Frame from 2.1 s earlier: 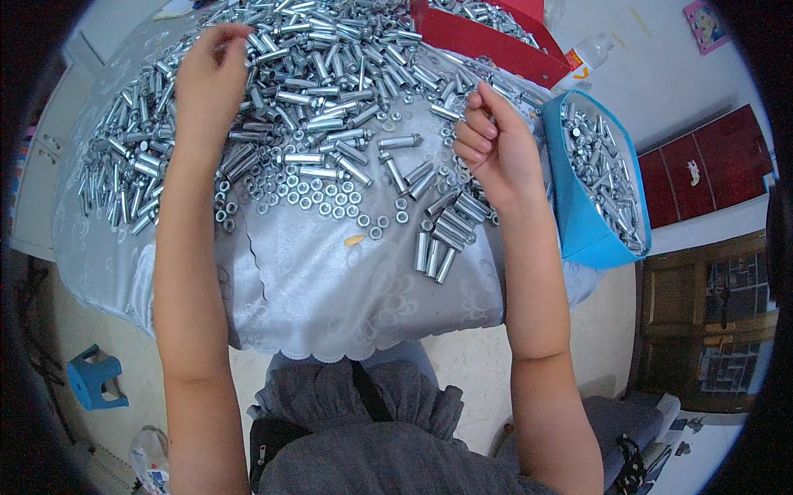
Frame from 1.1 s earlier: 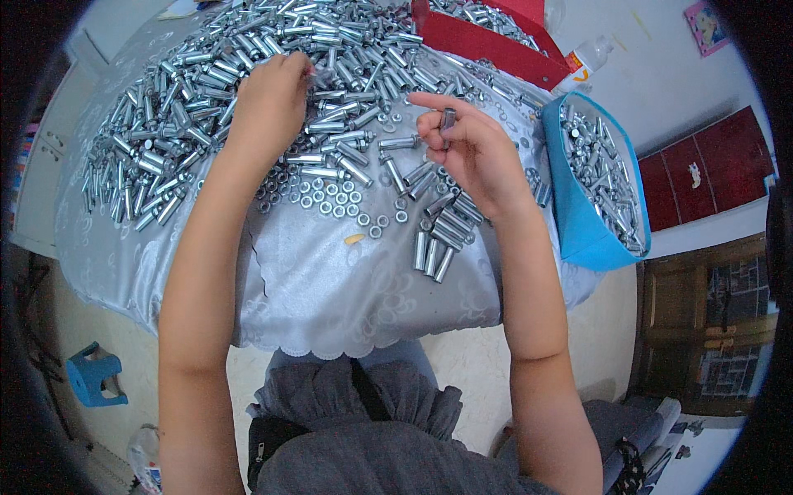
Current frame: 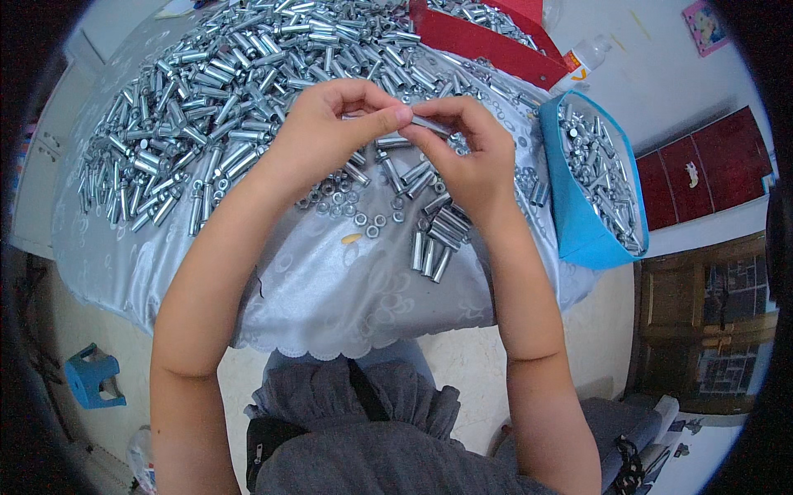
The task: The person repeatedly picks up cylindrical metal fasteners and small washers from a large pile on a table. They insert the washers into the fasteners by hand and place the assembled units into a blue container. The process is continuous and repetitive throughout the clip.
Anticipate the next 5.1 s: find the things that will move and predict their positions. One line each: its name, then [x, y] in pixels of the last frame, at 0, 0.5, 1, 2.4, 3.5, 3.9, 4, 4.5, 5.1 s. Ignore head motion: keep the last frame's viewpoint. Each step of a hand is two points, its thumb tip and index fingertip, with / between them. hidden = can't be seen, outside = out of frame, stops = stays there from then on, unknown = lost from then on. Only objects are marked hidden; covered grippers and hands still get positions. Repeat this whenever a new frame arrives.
silver sleeve fastener: [429, 125] [396, 143] hidden hidden [369, 126] [364, 124] [363, 124] [366, 128] [368, 133]
left hand: [405, 112]/[399, 115] [426, 143]/[426, 126] [399, 100]/[403, 115] [407, 119]/[403, 133] [390, 97]/[400, 117] stops
right hand: [409, 131]/[419, 112] [405, 156]/[396, 111] [437, 122]/[445, 94] [419, 130]/[416, 122] [470, 106]/[467, 97] [456, 122]/[452, 98] [449, 121]/[447, 94] [415, 124]/[428, 90] [433, 123]/[437, 118]

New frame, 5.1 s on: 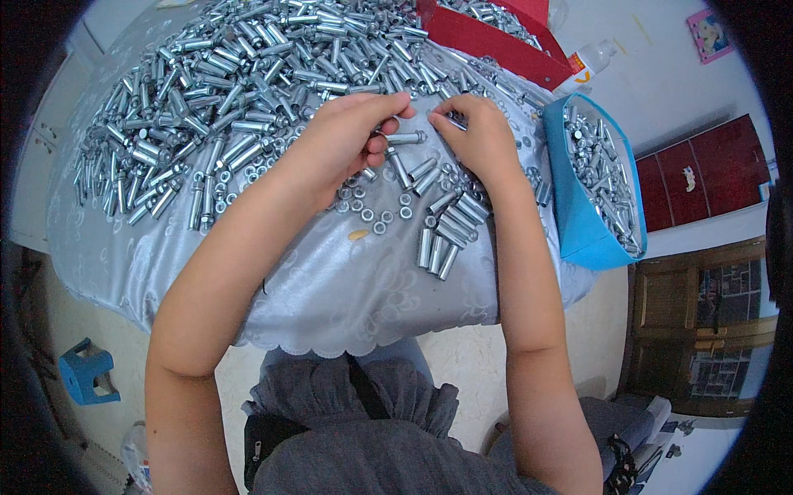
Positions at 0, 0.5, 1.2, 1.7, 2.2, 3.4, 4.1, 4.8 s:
silver sleeve fastener: [378, 127] hidden hidden hidden hidden [385, 127] [393, 133] [398, 131]
left hand: [405, 97]/[409, 119] [414, 109]/[411, 127] [410, 100]/[403, 121] [412, 106]/[409, 128] [426, 105]/[431, 126] [403, 106]/[410, 130] [403, 109]/[400, 137] [407, 106]/[411, 120]
right hand: [440, 119]/[444, 115] [431, 112]/[425, 120] [421, 119]/[416, 126] [423, 117]/[418, 119] [443, 97]/[432, 100] [430, 131]/[437, 123] [419, 135]/[422, 116] [432, 128]/[433, 121]

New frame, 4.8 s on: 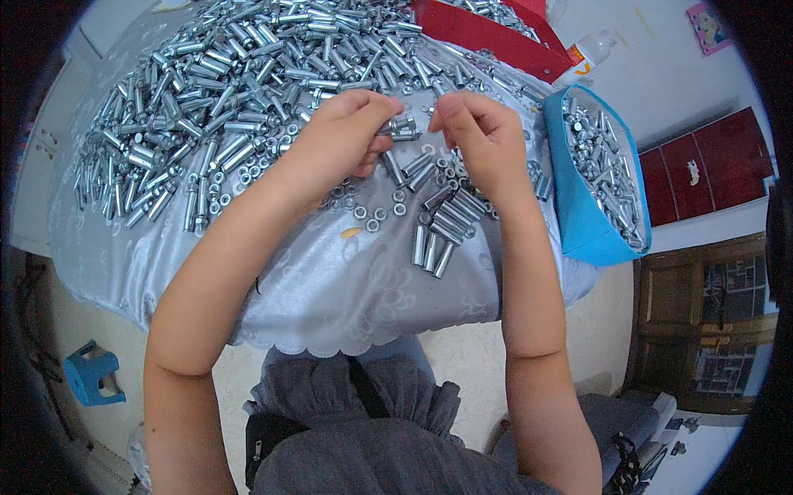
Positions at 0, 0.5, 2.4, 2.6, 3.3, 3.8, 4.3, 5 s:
left hand: [397, 100]/[403, 114] [388, 105]/[395, 121] [381, 101]/[391, 114] [381, 105]/[390, 118] [391, 112]/[398, 126] [386, 110]/[393, 124] [395, 109]/[400, 127] [386, 113]/[397, 127]
right hand: [422, 122]/[425, 115] [412, 142]/[413, 118] [402, 126]/[400, 105] [401, 128]/[399, 108] [405, 144]/[412, 129] [411, 138]/[419, 117] [403, 153]/[411, 126] [402, 146]/[411, 138]

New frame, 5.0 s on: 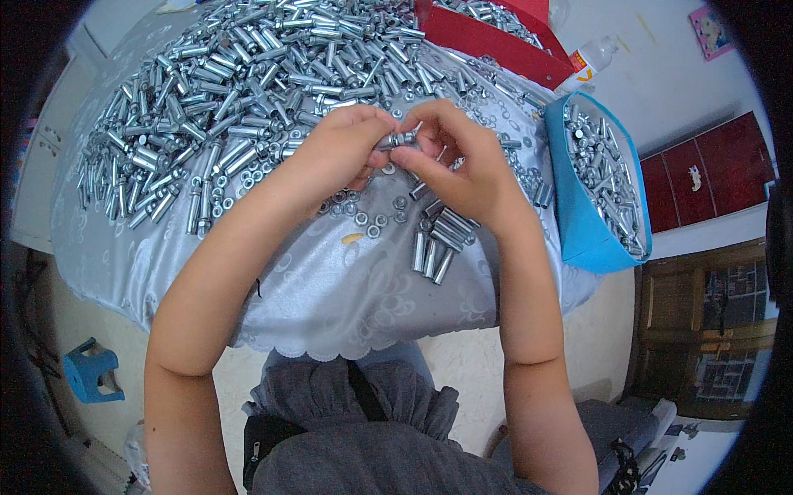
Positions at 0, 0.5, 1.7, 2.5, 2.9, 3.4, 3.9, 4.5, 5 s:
silver sleeve fastener: [390, 142] [392, 144] [411, 127] hidden hidden hidden hidden hidden hidden
silver sleeve fastener: hidden hidden hidden [427, 162] [427, 162] [429, 157] [434, 137] [442, 112] [469, 91]
silver threaded bolt: hidden hidden hidden hidden hidden hidden hidden [361, 78] [432, 98]
left hand: [390, 120]/[401, 134] [390, 124]/[402, 136] [401, 134]/[412, 109] [308, 59]/[293, 19] [336, 88]/[345, 73] [357, 99]/[372, 78] [376, 111]/[363, 89] [357, 84]/[355, 78] [399, 110]/[405, 99]
right hand: [405, 154]/[414, 145] [396, 172]/[420, 161] [433, 108]/[461, 155] [439, 165]/[455, 147] [449, 204]/[444, 168] [438, 166]/[431, 152] [433, 151]/[432, 137] [452, 114]/[443, 99] [483, 90]/[471, 80]

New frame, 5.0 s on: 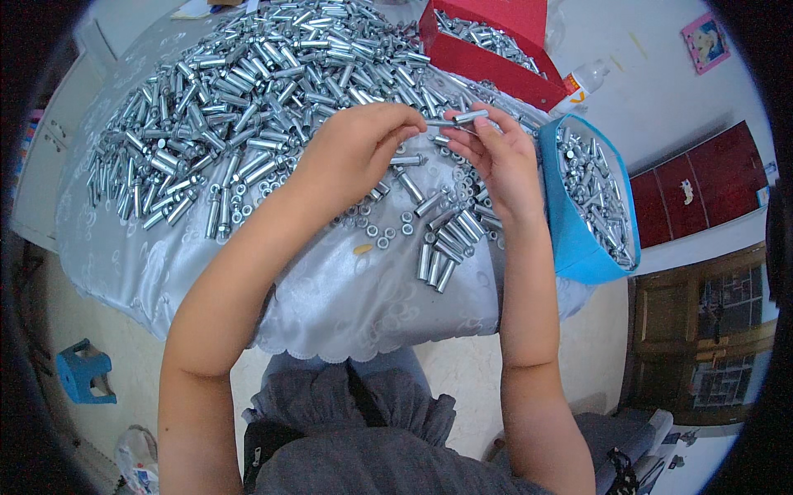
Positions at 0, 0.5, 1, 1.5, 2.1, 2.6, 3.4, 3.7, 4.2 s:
silver sleeve fastener: [471, 116] [460, 118] [448, 129] [434, 143] hidden hidden [420, 137] [426, 140] [413, 124]
silver threaded bolt: [439, 123] [430, 122] [427, 131] hidden hidden hidden [435, 139] [444, 141] [436, 124]
flat metal washer: hidden hidden hidden hidden hidden hidden [442, 140] [450, 139] [427, 125]
left hand: [409, 133]/[415, 123] [415, 129]/[417, 96] [430, 146]/[441, 120] [424, 133]/[403, 154] [399, 111]/[380, 142] [396, 105]/[379, 136] [410, 115]/[393, 157] [420, 114]/[402, 162] [404, 99]/[398, 145]
right hand: [483, 115]/[472, 106] [475, 115]/[462, 113] [467, 117]/[451, 127] [455, 120]/[445, 120] [432, 180]/[441, 173] [443, 177]/[456, 171] [446, 136]/[444, 130] [455, 136]/[446, 132] [455, 125]/[445, 127]

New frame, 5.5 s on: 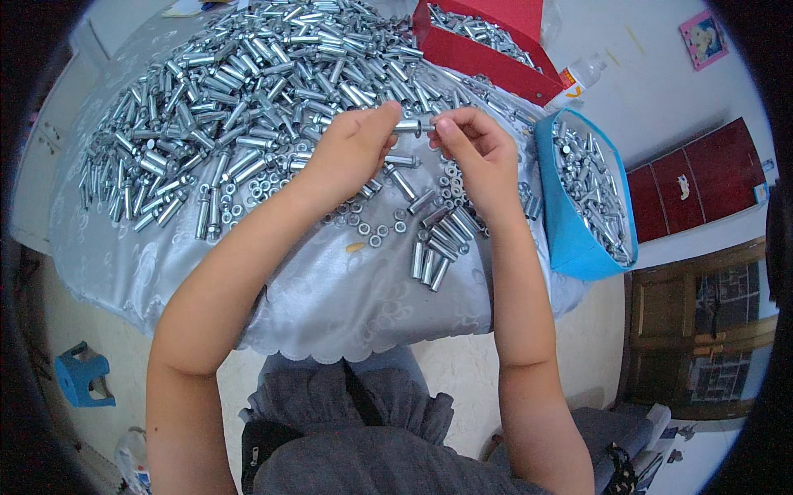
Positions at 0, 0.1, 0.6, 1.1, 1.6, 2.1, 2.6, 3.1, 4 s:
silver sleeve fastener: [405, 126] [408, 127] [412, 129] [407, 127] [382, 102] [370, 91] [373, 96] [396, 120] [407, 133]
silver threaded bolt: [426, 127] [428, 128] [431, 131] [428, 128] [401, 96] [398, 80] [401, 87] [423, 118] [432, 135]
flat metal washer: [419, 127] [420, 128] [425, 130] [423, 127] [394, 98] [387, 85] [390, 90] [413, 119] [426, 134]
silver hex nut: [399, 214] [399, 214] [399, 214] [399, 214] [399, 214] [399, 214] [399, 213] [450, 114] [443, 137]
left hand: [401, 103]/[388, 144] [403, 103]/[389, 145] [404, 103]/[396, 147] [404, 100]/[376, 146] [385, 84]/[357, 132] [371, 74]/[347, 121] [373, 79]/[351, 124] [393, 102]/[362, 138] [406, 110]/[373, 148]
right hand: [442, 124]/[435, 122] [443, 124]/[435, 122] [442, 127]/[437, 117] [445, 126]/[433, 124] [433, 163]/[427, 150] [416, 228]/[401, 210] [410, 220]/[403, 202] [447, 130]/[453, 115] [444, 144]/[447, 137]

